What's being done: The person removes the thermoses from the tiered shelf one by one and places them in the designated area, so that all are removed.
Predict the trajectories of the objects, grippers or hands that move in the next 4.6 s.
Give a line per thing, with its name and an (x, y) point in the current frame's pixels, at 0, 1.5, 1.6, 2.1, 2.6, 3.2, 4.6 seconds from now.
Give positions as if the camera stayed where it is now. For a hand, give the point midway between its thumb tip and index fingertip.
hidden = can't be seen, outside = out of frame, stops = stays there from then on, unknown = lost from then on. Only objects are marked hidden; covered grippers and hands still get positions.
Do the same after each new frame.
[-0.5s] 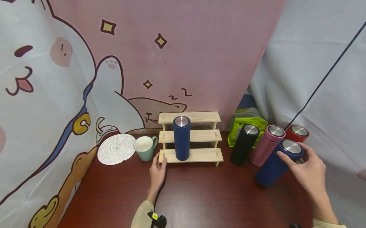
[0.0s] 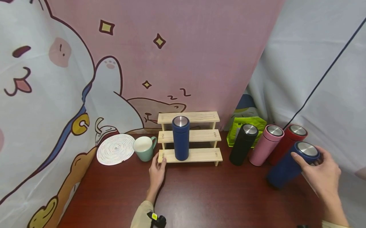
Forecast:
right hand: (310, 151) (324, 149) (325, 146) (302, 129) (272, 124) (249, 123) (203, 127)

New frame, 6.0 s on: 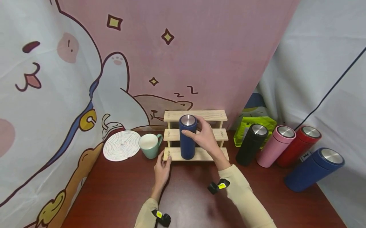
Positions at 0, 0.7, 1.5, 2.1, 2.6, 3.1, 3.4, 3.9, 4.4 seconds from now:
blue thermos with steel lid: (188, 137) (196, 137) (214, 139) (233, 143) (249, 149) (264, 158) (277, 159) (286, 164) (285, 165)
right hand: (191, 123) (202, 123) (221, 125) (244, 130) (262, 137) (279, 144) (294, 146) (306, 150) (302, 152)

